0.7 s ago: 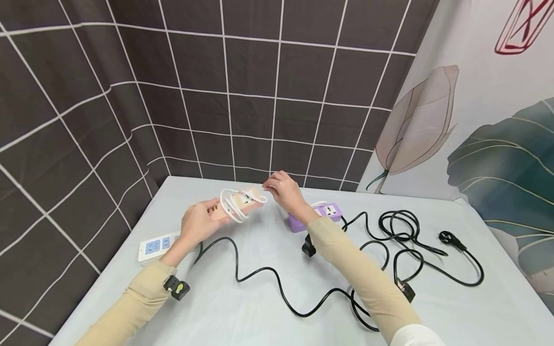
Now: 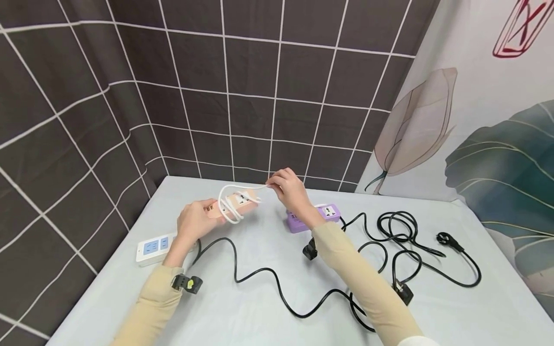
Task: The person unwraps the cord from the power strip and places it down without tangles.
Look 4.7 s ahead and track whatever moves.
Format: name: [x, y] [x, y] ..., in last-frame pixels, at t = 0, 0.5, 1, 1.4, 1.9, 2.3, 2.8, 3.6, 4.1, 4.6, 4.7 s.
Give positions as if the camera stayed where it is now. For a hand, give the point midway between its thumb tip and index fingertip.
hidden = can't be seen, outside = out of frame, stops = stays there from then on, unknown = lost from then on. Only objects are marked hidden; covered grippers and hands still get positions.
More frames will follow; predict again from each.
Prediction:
pink power strip with white cord: [232, 205] [230, 204] [219, 199] [215, 193] [218, 193] [223, 196] [223, 198] [218, 193] [223, 197] [228, 202] [228, 203]
left hand: [222, 209] [222, 209] [210, 203] [207, 198] [209, 199] [214, 201] [217, 203] [209, 199] [213, 203] [218, 207] [219, 208]
right hand: [271, 184] [276, 184] [279, 190] [283, 193] [274, 197] [249, 189] [240, 201] [253, 204] [257, 197] [263, 190] [264, 189]

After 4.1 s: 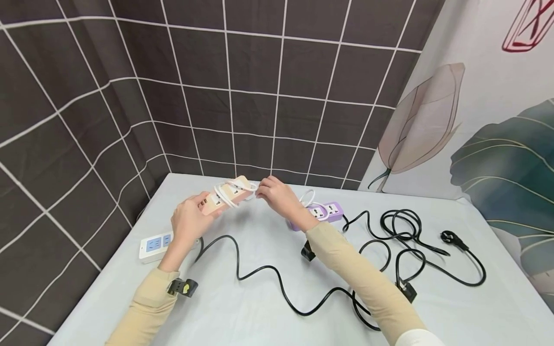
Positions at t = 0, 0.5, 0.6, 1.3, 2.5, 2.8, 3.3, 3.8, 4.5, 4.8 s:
pink power strip with white cord: [225, 195] [230, 200] [230, 201] [231, 203] [219, 201] [215, 196] [215, 191] [215, 189] [224, 193] [229, 197]
right hand: [260, 195] [266, 188] [267, 187] [270, 183] [270, 206] [272, 215] [273, 220] [271, 215] [268, 201] [269, 198]

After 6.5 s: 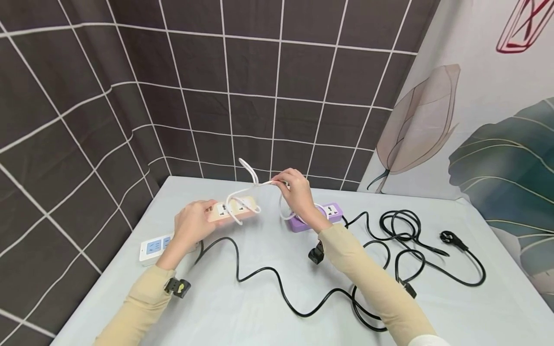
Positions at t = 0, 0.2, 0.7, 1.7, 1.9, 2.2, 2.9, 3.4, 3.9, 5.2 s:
pink power strip with white cord: [230, 210] [227, 207] [217, 202] [222, 195] [224, 195] [226, 196] [228, 196] [226, 196] [218, 199] [187, 206]
left hand: [222, 212] [218, 210] [208, 205] [211, 200] [213, 200] [217, 201] [218, 201] [216, 201] [207, 203] [178, 217]
right hand: [275, 182] [277, 182] [282, 188] [279, 194] [276, 193] [266, 186] [262, 191] [276, 189] [283, 183] [270, 197]

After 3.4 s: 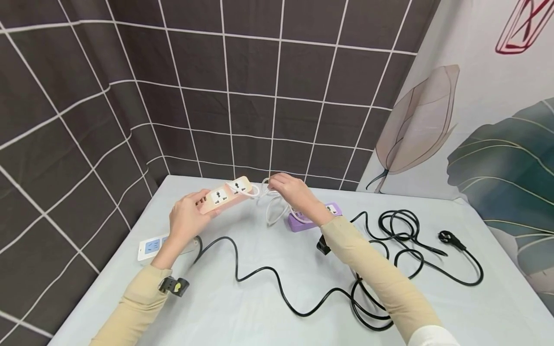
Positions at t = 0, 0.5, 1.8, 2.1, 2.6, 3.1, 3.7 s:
pink power strip with white cord: [225, 195] [217, 198] [186, 205] [186, 205] [185, 206] [184, 206] hidden
left hand: [215, 200] [207, 202] [177, 217] stops
right hand: [276, 188] [282, 183] [269, 196] [274, 192] [308, 203] [308, 204] unknown

